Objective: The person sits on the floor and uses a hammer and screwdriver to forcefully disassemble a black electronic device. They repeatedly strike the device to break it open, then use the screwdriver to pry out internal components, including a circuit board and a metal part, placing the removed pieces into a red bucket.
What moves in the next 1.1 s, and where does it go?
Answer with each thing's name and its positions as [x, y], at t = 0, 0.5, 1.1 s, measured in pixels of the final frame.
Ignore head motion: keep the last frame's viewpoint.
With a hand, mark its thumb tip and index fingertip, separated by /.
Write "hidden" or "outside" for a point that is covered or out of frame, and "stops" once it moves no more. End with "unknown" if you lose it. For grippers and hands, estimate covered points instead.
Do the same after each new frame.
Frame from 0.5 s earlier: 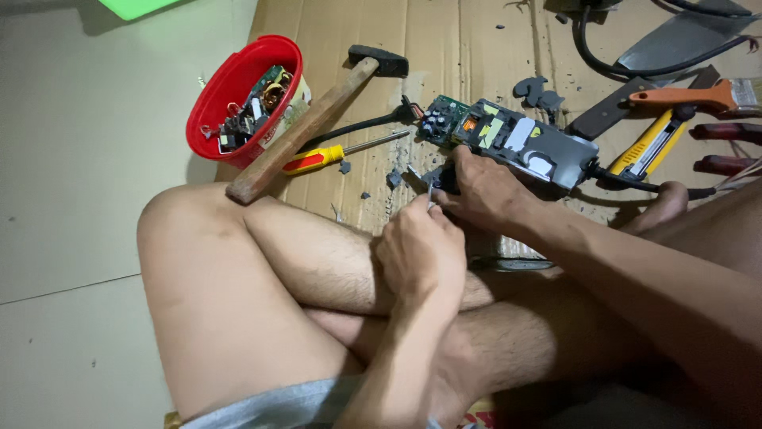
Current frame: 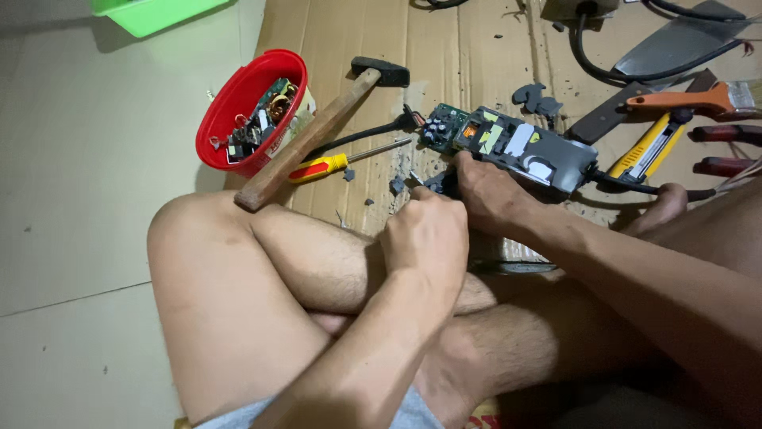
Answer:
left hand: [435, 219]/[427, 209] [436, 189]/[438, 196] [424, 197]/[428, 193]
right hand: [439, 202]/[457, 169] [447, 198]/[458, 176] [432, 209]/[454, 198]

